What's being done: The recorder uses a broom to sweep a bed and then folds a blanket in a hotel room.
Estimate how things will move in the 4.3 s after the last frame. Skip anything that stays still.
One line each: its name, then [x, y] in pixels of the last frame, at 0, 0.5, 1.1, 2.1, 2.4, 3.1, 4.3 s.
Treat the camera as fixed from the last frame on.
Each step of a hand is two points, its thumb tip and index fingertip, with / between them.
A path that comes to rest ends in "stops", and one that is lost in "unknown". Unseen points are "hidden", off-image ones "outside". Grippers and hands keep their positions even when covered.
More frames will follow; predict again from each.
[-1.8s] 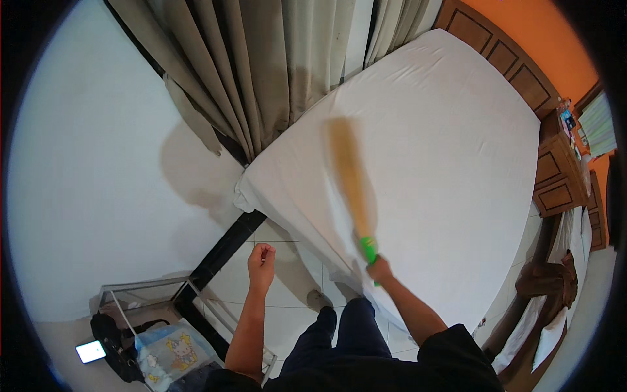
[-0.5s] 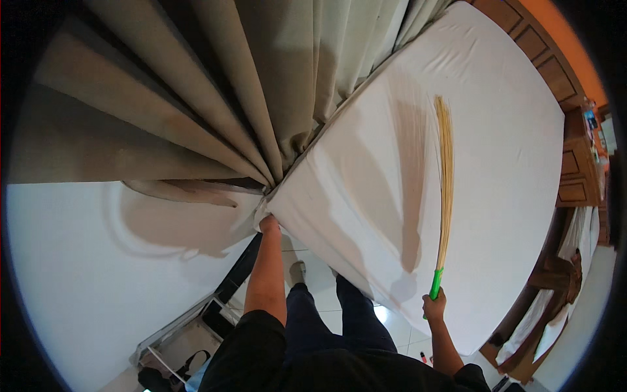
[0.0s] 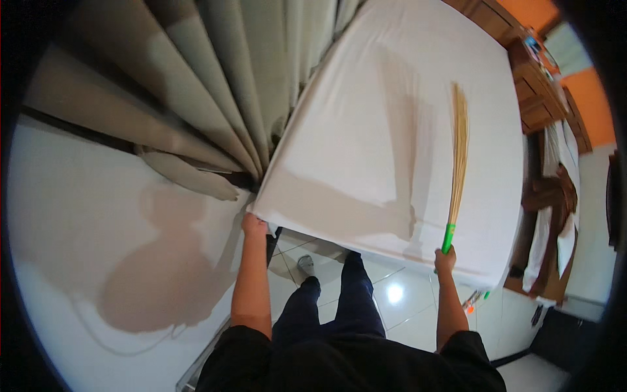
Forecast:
straw hand broom with green handle: [458, 176] [318, 244] [325, 210] [417, 250] [460, 337] [476, 282] [476, 243]
white bed sheet: [407, 122] [419, 129] [415, 125] [435, 130] stops
left hand: [250, 206]/[254, 201] [246, 204]/[251, 202] [245, 211]/[247, 208] [400, 229]/[398, 229] [432, 242]/[430, 242] [476, 274]/[474, 274] [525, 239]/[523, 238]
right hand: [439, 250]/[443, 248] [370, 322]/[372, 314] [370, 275]/[372, 269] [380, 319]/[381, 318] [423, 331]/[421, 331] [437, 313]/[435, 315] [468, 302]/[466, 301]

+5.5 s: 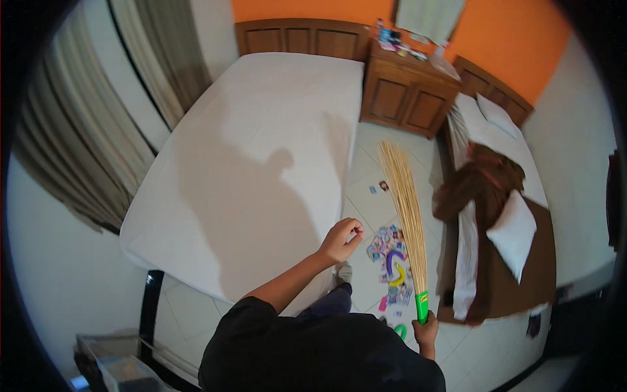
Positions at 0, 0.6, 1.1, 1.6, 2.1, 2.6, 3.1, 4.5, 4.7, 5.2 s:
straw hand broom with green handle: [412, 235] [322, 142] [334, 87] [290, 230] [255, 138] [224, 166] [273, 263] [283, 111] [315, 87] [313, 101]
left hand: [361, 235]/[359, 231] [303, 176]/[299, 176] [275, 168]/[271, 169] [279, 145]/[276, 147] [277, 174]/[275, 176] [278, 200]/[275, 201] [297, 220]/[294, 222] [279, 138]/[276, 138] [284, 117]/[281, 117] [313, 96]/[311, 96]
right hand: [417, 322]/[423, 318] [376, 185]/[376, 179] [343, 113]/[346, 113] [329, 179]/[323, 180] [276, 162]/[278, 161] [276, 156]/[274, 154] [305, 221]/[302, 223] [336, 118]/[334, 114] [350, 108]/[350, 106] [340, 120]/[341, 121]

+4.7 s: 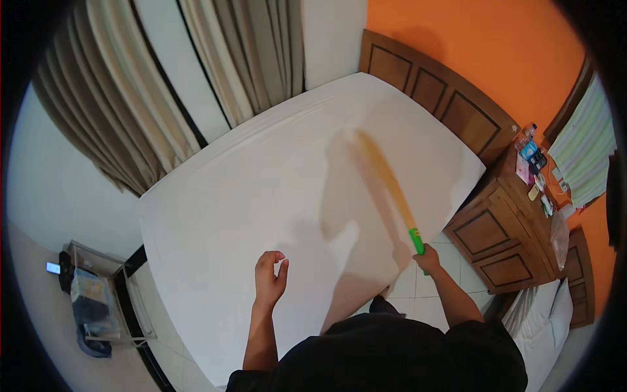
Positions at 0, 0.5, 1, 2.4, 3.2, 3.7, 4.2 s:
straw hand broom with green handle: [397, 194] [396, 194] [376, 197] [342, 161] [353, 101] [325, 115] [336, 135]
left hand: [284, 262]/[281, 259] [358, 239]/[355, 239] [374, 204]/[372, 202] [369, 175]/[366, 173] [334, 190]/[319, 189] [336, 193]/[320, 194] [333, 196]/[318, 197]
right hand: [414, 255]/[418, 249] [406, 241]/[407, 240] [414, 242]/[414, 240] [389, 175]/[393, 172] [374, 116]/[382, 119] [363, 121]/[368, 122] [377, 130]/[381, 128]

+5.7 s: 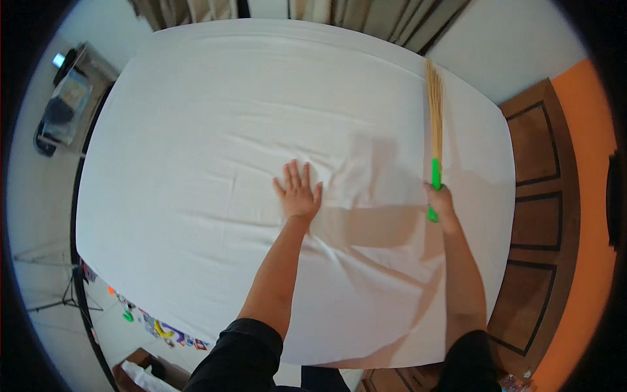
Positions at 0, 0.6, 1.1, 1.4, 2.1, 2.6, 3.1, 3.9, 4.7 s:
straw hand broom with green handle: [435, 139] [352, 236] [225, 336] [405, 300] [395, 323] [333, 302] [430, 309] [365, 281] [273, 227]
white bed sheet: [299, 171] [299, 171] [299, 171] [299, 171] [272, 235] [276, 243] [260, 231] [264, 168] [264, 168]
left hand: [321, 184]/[309, 164] [217, 335]/[215, 325] [199, 356]/[198, 349] [221, 355]/[219, 350] [260, 339]/[266, 333] [256, 347]/[264, 341] [260, 342]/[266, 337] [192, 357]/[189, 354] [147, 330]/[143, 327]
right hand: [422, 189]/[425, 196] [378, 329]/[382, 325] [290, 374]/[293, 366] [356, 358]/[361, 355] [370, 382]/[376, 381] [332, 363]/[338, 358] [381, 330]/[381, 332] [314, 309]/[317, 310] [270, 286]/[275, 286]

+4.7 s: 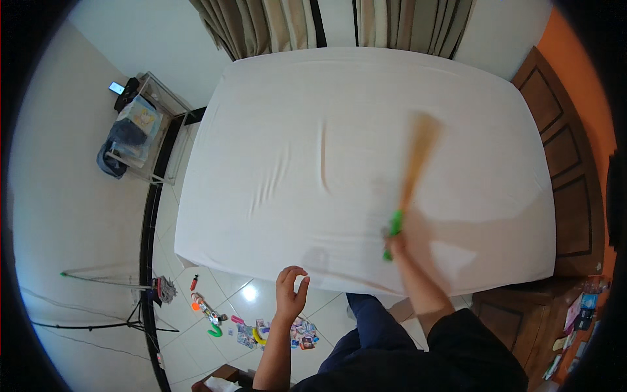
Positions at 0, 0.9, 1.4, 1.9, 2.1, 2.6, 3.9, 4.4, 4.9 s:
straw hand broom with green handle: [409, 184] [307, 188] [420, 119] [249, 229] [334, 121] [313, 111] [269, 224] [297, 193] [360, 145]
left hand: [329, 267]/[326, 264] [300, 209]/[298, 205] [288, 190]/[286, 187] [280, 182]/[278, 179] [276, 175]/[272, 170] [301, 212]/[277, 187] [298, 214]/[289, 197] unknown
right hand: [410, 236]/[414, 236] [346, 248]/[347, 245] [405, 170]/[409, 172] [322, 233]/[319, 229] [362, 184]/[367, 176] [352, 143]/[354, 138] [343, 218]/[341, 211] [344, 241]/[347, 237] [365, 211]/[369, 208]

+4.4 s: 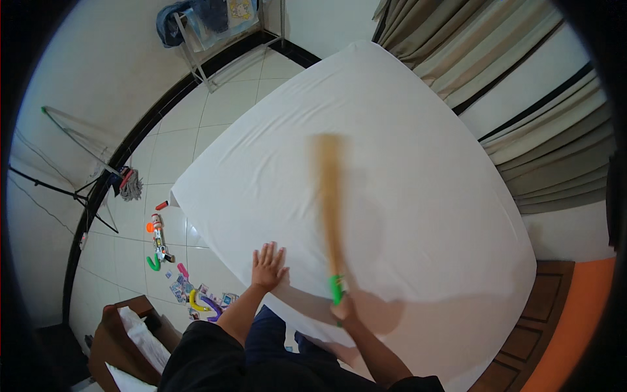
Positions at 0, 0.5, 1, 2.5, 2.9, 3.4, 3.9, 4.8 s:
straw hand broom with green handle: [331, 225] [422, 244] [359, 239] [415, 254] [249, 202] [367, 208] [377, 165] [370, 180]
white bed sheet: [372, 211] [372, 211] [384, 218] [375, 209] [375, 209] [379, 199] [364, 184] [352, 164]
right hand: [342, 302]/[346, 298] [380, 296]/[383, 293] [369, 325]/[373, 321] [359, 267]/[359, 270] [285, 285]/[291, 277] [308, 241]/[312, 242] [313, 216]/[319, 217] [314, 201]/[316, 203]

